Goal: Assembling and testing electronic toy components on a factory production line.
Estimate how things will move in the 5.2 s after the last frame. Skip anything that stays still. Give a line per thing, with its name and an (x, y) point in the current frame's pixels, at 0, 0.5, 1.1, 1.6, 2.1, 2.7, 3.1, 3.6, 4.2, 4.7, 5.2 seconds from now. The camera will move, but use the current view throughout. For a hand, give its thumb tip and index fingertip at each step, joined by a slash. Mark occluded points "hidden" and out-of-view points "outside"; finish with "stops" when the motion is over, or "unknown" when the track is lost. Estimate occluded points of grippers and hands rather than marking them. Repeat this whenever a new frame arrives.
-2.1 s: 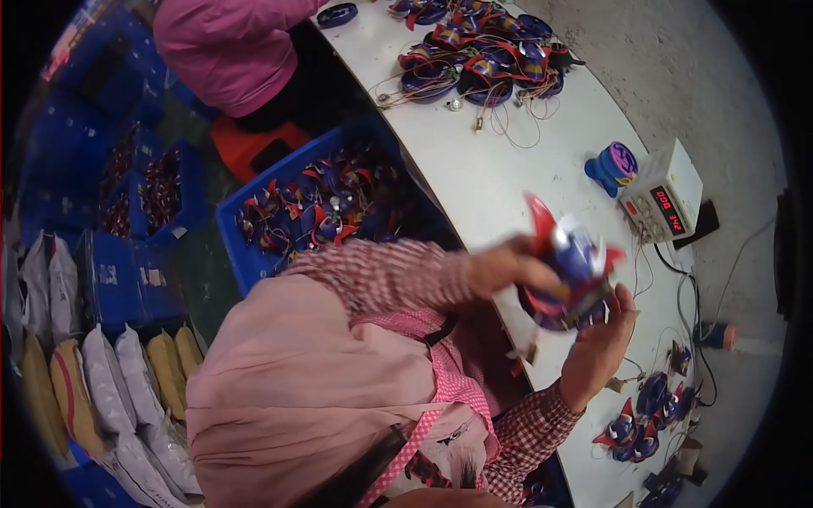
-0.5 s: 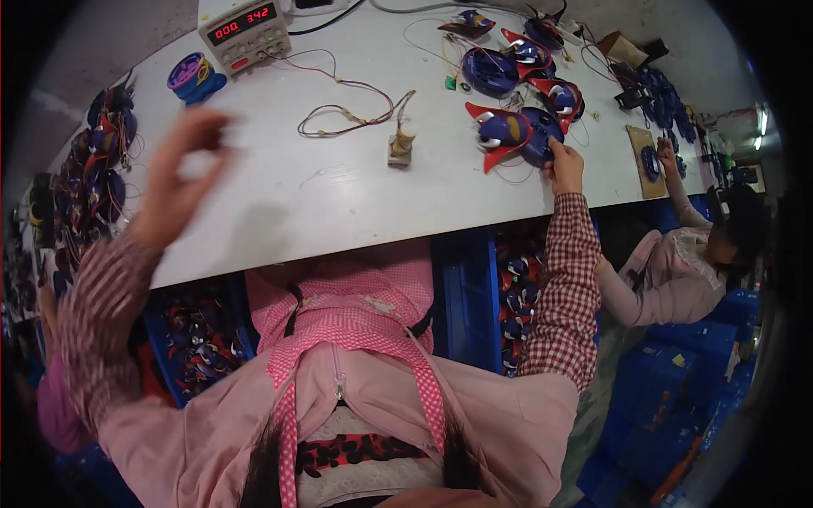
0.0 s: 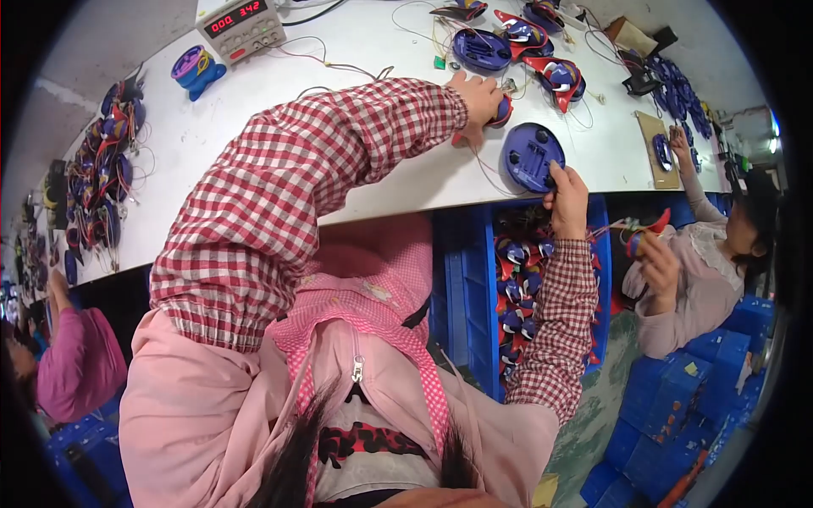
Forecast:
purple horned toy head with red collar and wires: (498, 109) (537, 87) (378, 86) (198, 156) (185, 145) (175, 152) stops
round purple toy base: (532, 157) (555, 193) (548, 197) (351, 178) (348, 168) (345, 172) (329, 179) (330, 186) (304, 188) stops
wired battery test plug with handle: (383, 124) (383, 124) (383, 124) (383, 124) (383, 124) (346, 147) (317, 174) (323, 178) (293, 186) stops
left hand: (476, 150)/(495, 94) (515, 119)/(524, 61) (358, 168)/(387, 1) (186, 180)/(203, 141) (195, 150)/(193, 112) (320, 151)/(316, 141) (303, 156)/(302, 145) (309, 160)/(309, 152) (190, 204)/(180, 200) (203, 202)/(186, 199) (190, 203)/(183, 195)
right hand: (555, 163)/(551, 173) (569, 203)/(563, 210) (566, 197)/(560, 202) (372, 168)/(374, 177) (391, 158)/(402, 156) (348, 140)/(352, 132) (318, 183)/(318, 165) (316, 178)/(325, 171) (261, 298)/(259, 271) (227, 277)/(236, 276) (224, 286)/(234, 285)

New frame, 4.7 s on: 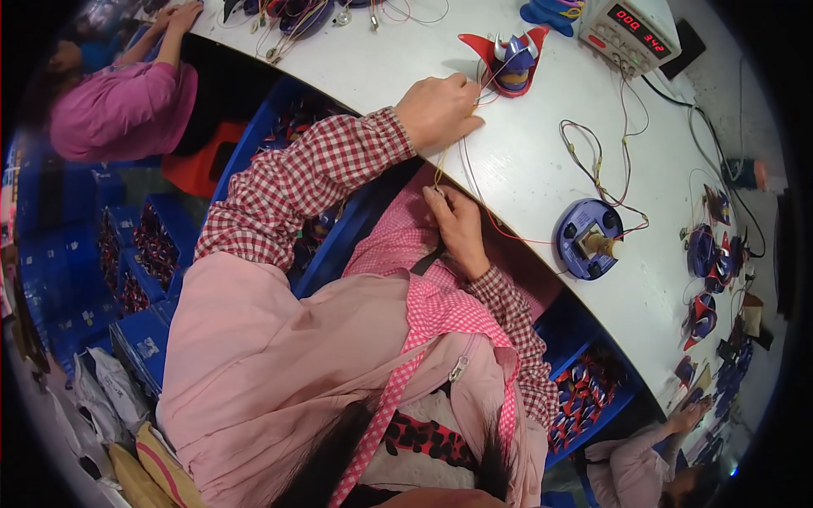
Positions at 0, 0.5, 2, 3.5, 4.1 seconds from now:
left hand: (480, 121)/(466, 97) (462, 103)/(462, 88) (471, 48)/(484, 40) (477, 171)/(482, 160) (470, 172)/(474, 161)
right hand: (428, 193)/(428, 196) (438, 210)/(439, 213) (490, 232)/(489, 230) (486, 195)/(482, 186) (481, 191)/(488, 181)

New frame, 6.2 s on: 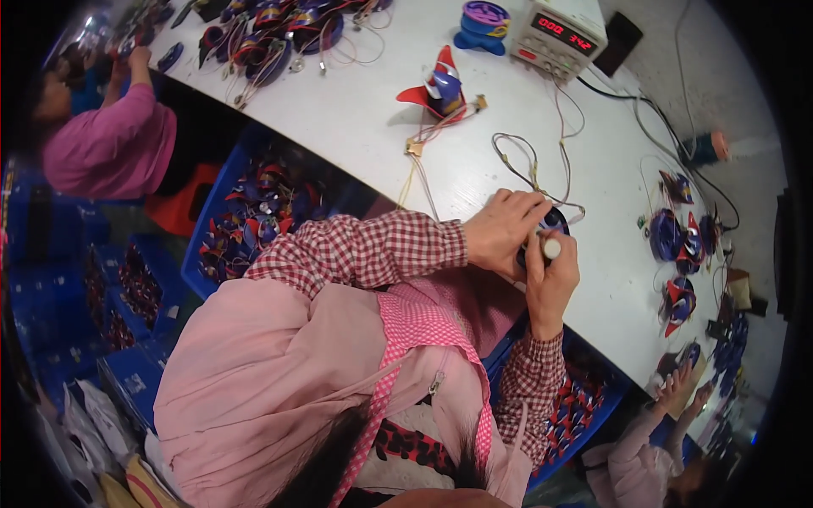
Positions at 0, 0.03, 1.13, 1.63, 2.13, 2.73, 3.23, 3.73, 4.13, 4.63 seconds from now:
purple horned toy head with red collar and wires: (442, 93) (442, 93) (446, 85) (437, 74) (526, 187) (545, 221) (370, 170) (169, 190) (208, 273) (259, 310)
round purple toy base: (544, 236) (544, 235) (532, 233) (532, 233) (532, 233) (532, 255) (404, 209) (196, 193) (235, 247) (275, 293)
wired battery test plug with handle: (549, 246) (544, 249) (599, 241) stops
left hand: (524, 272)/(547, 197) (524, 272)/(547, 199) (457, 116)/(434, 60) (438, 70)/(447, 71) (527, 192)/(535, 180) (543, 241)/(546, 223) (376, 177)/(405, 154) (162, 196)/(173, 182) (203, 268)/(211, 269) (264, 323)/(266, 313)
right hand: (528, 236)/(543, 228) (529, 237)/(543, 231) (421, 155)/(427, 143) (444, 137)/(447, 131) (555, 216)/(559, 220) (570, 237)/(587, 233) (450, 176)/(462, 151) (406, 195)/(413, 181) (413, 199)/(421, 185) (410, 205)/(412, 192)

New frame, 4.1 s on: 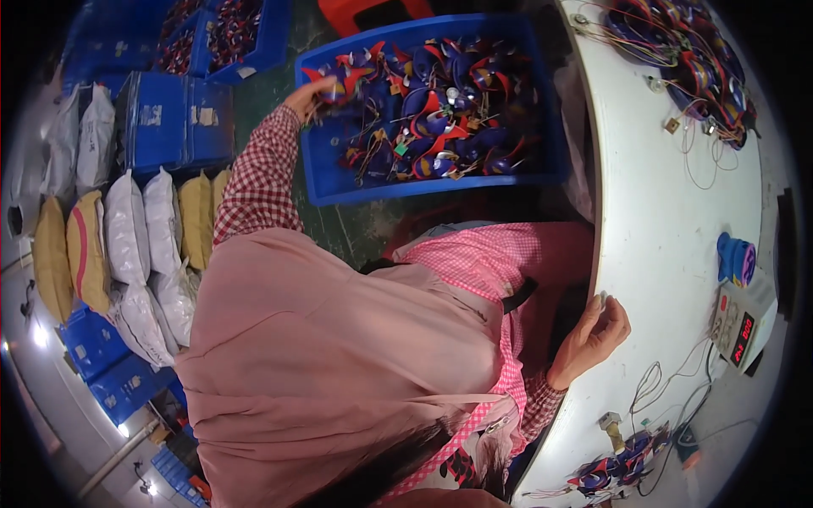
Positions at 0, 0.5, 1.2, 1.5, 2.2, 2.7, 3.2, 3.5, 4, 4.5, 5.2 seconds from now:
purple horned toy head with red collar and wires: (335, 86) (349, 162) hidden hidden hidden hidden hidden hidden hidden hidden hidden
round purple toy base: (399, 102) (376, 161) hidden hidden hidden hidden hidden hidden hidden hidden hidden
wired battery test plug with handle: (612, 429) (612, 429) (612, 429) (612, 429) (612, 429) (612, 429) (612, 429) (612, 429) (609, 430) (617, 415) (603, 409)
purple horned toy head with red collar and wires: (593, 476) (593, 476) (593, 476) (593, 476) (588, 488) outside (654, 315) (674, 273) (690, 285) stops
round purple toy base: hidden hidden hidden hidden (572, 478) outside (589, 429) (614, 394) (615, 385) (609, 386) (598, 399)
left hand: (335, 78)/(339, 83) (342, 179)/(349, 168) (475, 141)/(482, 133) (604, 465)/(619, 469) (572, 482)/(606, 476) outside (634, 284)/(675, 320) (654, 238)/(685, 274) (641, 356)/(663, 348) (633, 365)/(641, 360) (624, 378)/(630, 372)
right hand: (599, 302)/(611, 298) (592, 299)/(602, 295) (579, 468)/(586, 473) (573, 487)/(572, 482) (566, 482)/(566, 478) outside (569, 446)/(576, 434) (600, 406)/(600, 402) (615, 441)/(616, 441) (614, 410)/(622, 415) (601, 404)/(605, 406)

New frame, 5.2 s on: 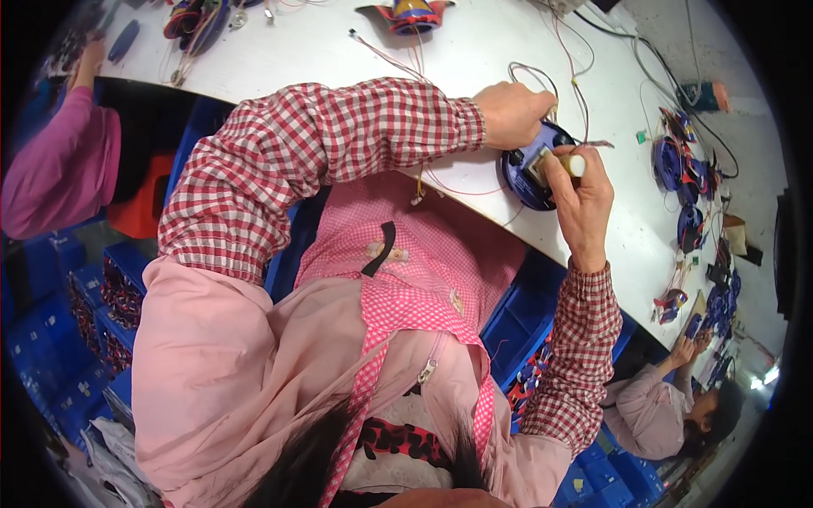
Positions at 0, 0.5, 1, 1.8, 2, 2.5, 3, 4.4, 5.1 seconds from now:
wired battery test plug with handle: (555, 165) (558, 145) stops
purple horned toy head with red collar and wires: (410, 14) (410, 14) (410, 14) outside outside (469, 22) (461, 28) stops
round purple toy base: (536, 166) (547, 141) stops
left hand: (540, 123)/(539, 112) (311, 39)/(311, 29) (331, 87)/(324, 69) (336, 81)/(337, 78) (336, 77)/(337, 75) (344, 78)/(350, 80) (371, 122)/(374, 120) (372, 157)/(375, 150) (421, 198)/(428, 177)
right hand: (550, 165)/(560, 161) (516, 160)/(529, 144) (453, 71)/(462, 77) (412, 0)/outside (411, 11)/outside (451, 41)/(509, 25) (464, 60)/(508, 44) (394, 173)/(399, 160) (385, 179)/(388, 165)

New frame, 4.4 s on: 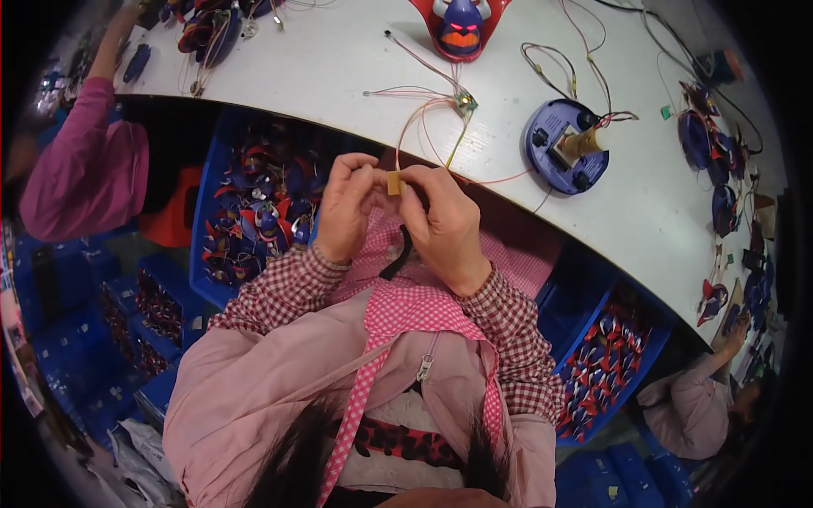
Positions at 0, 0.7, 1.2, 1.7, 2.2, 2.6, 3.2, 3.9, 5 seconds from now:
left hand: (387, 173)/(391, 165) (445, 211)/(451, 189) (443, 191)/(444, 172) (434, 210)/(442, 202) (429, 210)/(437, 200) unknown
right hand: (408, 189)/(411, 176) (399, 196)/(400, 182) (401, 146)/(401, 130) (490, 109)/(500, 95) (480, 99)/(484, 97) (480, 98)/(481, 98) (482, 91)/(487, 74) (395, 135)/(380, 117) (435, 194)/(440, 189)

